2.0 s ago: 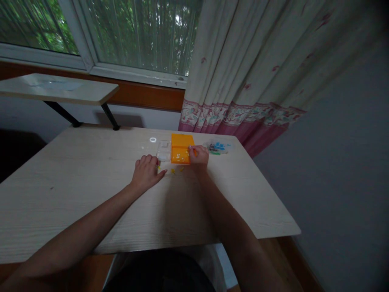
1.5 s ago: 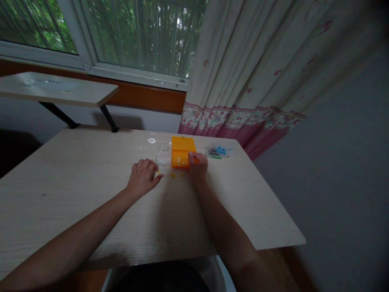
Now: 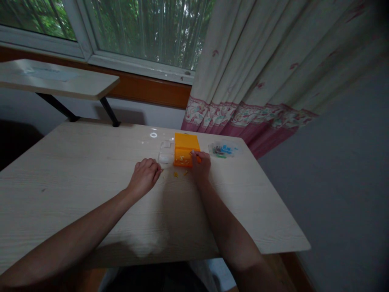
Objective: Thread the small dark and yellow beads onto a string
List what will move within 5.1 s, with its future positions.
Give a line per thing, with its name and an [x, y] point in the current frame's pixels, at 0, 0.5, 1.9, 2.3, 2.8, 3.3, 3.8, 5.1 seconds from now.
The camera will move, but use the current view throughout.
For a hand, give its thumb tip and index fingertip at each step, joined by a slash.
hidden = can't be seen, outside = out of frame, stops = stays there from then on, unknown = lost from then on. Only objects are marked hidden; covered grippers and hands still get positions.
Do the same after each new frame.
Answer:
red tweezers: [198, 158] [198, 158] [169, 172] [169, 172] [193, 157] [196, 159] [198, 158] [196, 160]
left hand: [161, 171]/[159, 171] [167, 179]/[164, 175] [162, 163]/[160, 160] [161, 163]/[161, 160] [153, 159]/[153, 157] [155, 162]/[156, 160] [155, 163]/[156, 161] [160, 173]/[156, 172]
right hand: [194, 152]/[191, 155] [194, 152]/[191, 155] [163, 170]/[162, 166] [163, 170]/[163, 167] [188, 153]/[188, 153] [192, 153]/[191, 155] [196, 152]/[191, 155] [193, 153]/[188, 157]

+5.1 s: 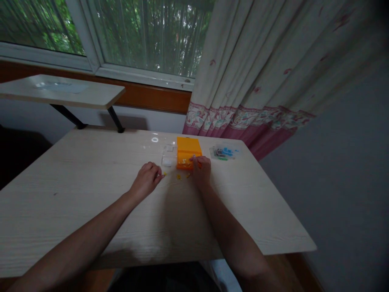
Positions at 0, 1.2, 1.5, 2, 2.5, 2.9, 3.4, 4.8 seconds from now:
red tweezers: [198, 163] [172, 177] [172, 178] [172, 179] [190, 166] [197, 163] stops
right hand: [195, 156]/[190, 160] [167, 177]/[165, 170] [167, 175]/[165, 172] [168, 175]/[165, 174] [185, 162]/[184, 161] [193, 158]/[192, 158] [194, 157]/[191, 159] [191, 158]/[189, 161]

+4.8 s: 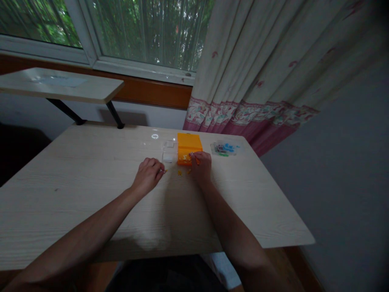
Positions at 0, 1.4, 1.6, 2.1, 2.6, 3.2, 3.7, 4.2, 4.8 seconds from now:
red tweezers: [196, 160] [174, 173] [174, 173] [183, 161] [181, 162] stops
right hand: [192, 154]/[189, 157] [168, 172]/[166, 170] [168, 172]/[166, 170] [179, 158]/[179, 158] [177, 160]/[177, 159] stops

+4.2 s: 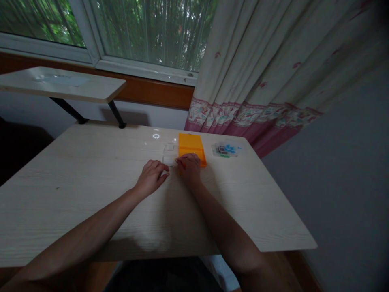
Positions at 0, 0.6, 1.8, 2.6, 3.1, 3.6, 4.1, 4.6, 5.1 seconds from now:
red tweezers: [181, 164] [181, 164] [181, 164] [174, 172] [174, 174] [180, 169] [186, 164] stops
left hand: [168, 175]/[168, 171] [168, 175]/[168, 171] [167, 173]/[166, 174] [165, 165]/[165, 169] [166, 165]/[163, 172] [165, 165]/[165, 173] [169, 170]/[169, 175] [173, 177]/[171, 179] [172, 179]/[173, 179]
right hand: [177, 161]/[177, 160] [177, 161]/[177, 160] [177, 162]/[177, 162] [169, 170]/[166, 168] [167, 172]/[165, 171] [174, 165]/[173, 165] [181, 159]/[181, 160] stops

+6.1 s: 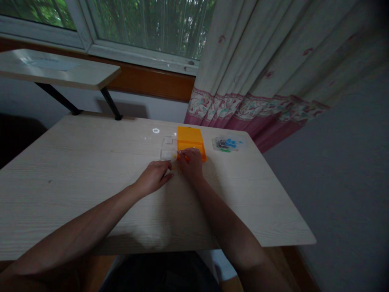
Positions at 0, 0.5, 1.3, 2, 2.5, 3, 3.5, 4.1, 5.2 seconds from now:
red tweezers: [185, 157] [185, 157] [185, 158] [174, 167] [173, 167] [183, 158] stops
left hand: [172, 175]/[172, 170] [172, 173]/[173, 171] [171, 172]/[170, 172] [164, 159]/[164, 165] [164, 159]/[163, 166] [168, 165]/[167, 171] [171, 171]/[169, 175] [173, 175]/[178, 166] [172, 174]/[173, 170]
right hand: [180, 153]/[179, 154] [180, 153]/[179, 154] [180, 153]/[179, 154] [168, 164]/[165, 161] [167, 164]/[164, 163] [178, 155]/[177, 154] [178, 155]/[177, 155] [180, 153]/[178, 153] [181, 153]/[179, 153]

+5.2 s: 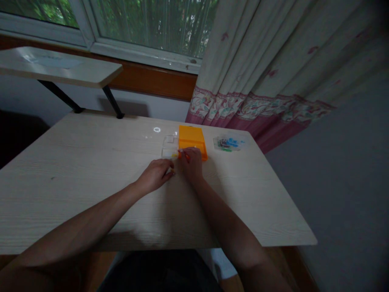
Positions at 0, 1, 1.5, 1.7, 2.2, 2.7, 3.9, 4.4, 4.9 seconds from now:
red tweezers: [185, 157] [184, 159] [175, 166] [175, 166] [175, 165] [185, 157] [185, 158] [185, 158] [180, 162]
small yellow bead: [172, 170] [168, 162] [165, 161] [165, 161] [166, 161] [177, 155] [175, 155] [175, 155] hidden
left hand: [173, 173]/[174, 169] [169, 162]/[169, 167] [164, 155]/[164, 164] [164, 155]/[165, 163] [164, 155]/[165, 163] [169, 164]/[170, 167] [173, 172]/[174, 169] [171, 172]/[172, 172] [167, 159]/[166, 165]
right hand: [182, 151]/[180, 152] [178, 154]/[176, 155] [168, 162]/[165, 159] [169, 162]/[166, 159] [169, 161]/[167, 160] [180, 153]/[180, 153] [180, 152]/[179, 155] [180, 152]/[179, 155] [173, 159]/[171, 158]

